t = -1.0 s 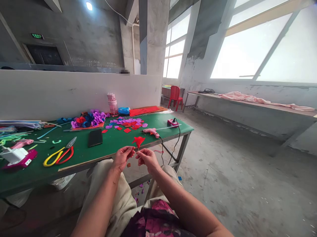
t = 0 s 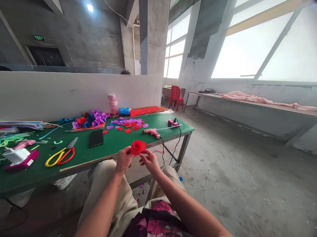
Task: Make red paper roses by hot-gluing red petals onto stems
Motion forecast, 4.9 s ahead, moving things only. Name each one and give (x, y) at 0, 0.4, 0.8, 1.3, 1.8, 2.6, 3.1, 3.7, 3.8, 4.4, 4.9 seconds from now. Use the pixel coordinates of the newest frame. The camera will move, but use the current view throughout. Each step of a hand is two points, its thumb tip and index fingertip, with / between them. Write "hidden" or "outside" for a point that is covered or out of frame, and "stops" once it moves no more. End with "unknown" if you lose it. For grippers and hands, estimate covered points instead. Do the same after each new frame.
red paper rose on a stem: (138, 147) (135, 148) (136, 148) (138, 150) (146, 154) (151, 168) (150, 166) (131, 150) (130, 150) (126, 139) (113, 116)
left hand: (137, 151)/(136, 153) (133, 151)/(132, 152) (133, 152)/(130, 154) (137, 153)/(136, 154) (141, 154)/(144, 153) (150, 168)/(153, 167) (149, 169)/(150, 170) (137, 154)/(138, 158) (136, 155)/(137, 158) (133, 145)/(133, 145) (120, 122)/(120, 123)
right hand: (140, 154)/(140, 153) (138, 154)/(136, 153) (138, 153)/(135, 158) (147, 147)/(146, 151) (153, 144)/(152, 149) (152, 154)/(150, 162) (157, 150)/(152, 161) (146, 155)/(143, 160) (141, 160)/(138, 164) (132, 151)/(131, 156) (134, 129)/(132, 131)

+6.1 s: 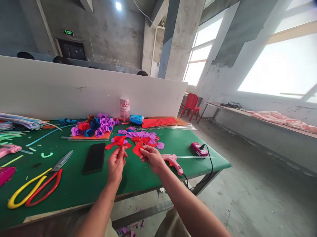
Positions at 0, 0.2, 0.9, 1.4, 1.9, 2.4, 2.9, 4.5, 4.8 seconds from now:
red paper rose on a stem: (119, 142) (120, 143) (123, 142) (122, 143) (122, 143) (123, 143) (120, 143) (112, 151) (113, 151)
square red paper petal: (138, 149) (133, 162) (136, 156) (136, 156) (136, 156) (136, 156) (136, 156) (133, 151) (129, 152)
right hand: (140, 149)/(141, 150) (135, 159)/(137, 161) (144, 139)/(143, 138) (146, 132)/(146, 133) (145, 128)/(145, 130) (145, 138)/(146, 137) (149, 135)/(150, 135) (133, 157)/(136, 157) (137, 153)/(138, 151)

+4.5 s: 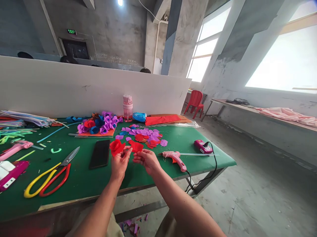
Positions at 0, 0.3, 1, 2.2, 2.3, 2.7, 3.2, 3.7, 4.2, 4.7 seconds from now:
square red paper petal: (137, 147) (132, 148) (139, 153) (136, 154) (136, 155) (138, 155) (141, 159) (138, 153) (138, 152) (139, 155)
right hand: (136, 153)/(139, 154) (140, 150)/(141, 147) (141, 148)/(141, 150) (138, 157)/(138, 154) (138, 157)/(138, 154) (140, 153)/(140, 155) (144, 152)/(146, 155) (145, 153)/(144, 153) (139, 154)/(139, 154) (142, 157)/(140, 159)

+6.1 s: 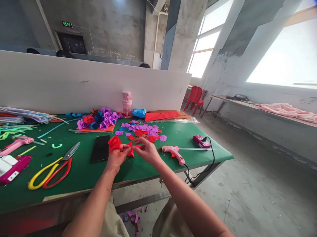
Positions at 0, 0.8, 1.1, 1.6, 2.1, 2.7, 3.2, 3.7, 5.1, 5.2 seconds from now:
red paper rose on a stem: (115, 144) (102, 142) (118, 143) (132, 144) (130, 144) (134, 146) (136, 148) stops
square red paper petal: (131, 150) (122, 142) (135, 156) (148, 161) (145, 164) (141, 167) stops
pink hot glue gun: (174, 153) (174, 153) (174, 153) (174, 153) (174, 151) (170, 152) (165, 161) (157, 165) (153, 165) (153, 165)
left hand: (132, 147)/(130, 148) (122, 143)/(120, 144) (132, 154)/(130, 155) (148, 157)/(144, 157) (146, 159)/(142, 160) (140, 161)/(138, 164) stops

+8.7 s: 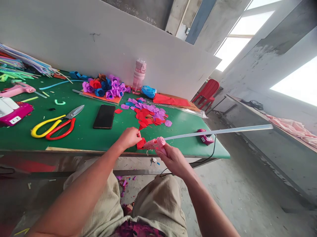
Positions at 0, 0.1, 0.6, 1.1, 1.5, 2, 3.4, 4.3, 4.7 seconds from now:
red paper rose on a stem: (142, 125) (142, 125) (142, 125) (143, 125) (140, 119) (134, 115) (144, 126) (148, 128) (142, 126)
square red paper petal: (141, 144) (141, 144) (141, 144) (142, 144) (144, 140) (143, 136) (166, 133) (170, 131) (166, 127)
pink hot glue gun: (157, 144) (157, 144) (159, 144) (168, 145) (173, 136) (175, 132) stops
left hand: (140, 139)/(140, 142) (140, 139)/(140, 142) (140, 139)/(140, 142) (140, 138)/(139, 142) (145, 135)/(141, 137) (143, 131)/(140, 134) (142, 130)/(140, 138) (143, 132)/(142, 134) (142, 132)/(143, 134)
right hand: (157, 150)/(158, 154) (158, 150)/(159, 154) (159, 150)/(161, 154) (168, 148)/(167, 154) (172, 136)/(171, 142) (148, 132)/(145, 135) (172, 131)/(168, 135) (178, 130)/(169, 130) (173, 128)/(166, 130)

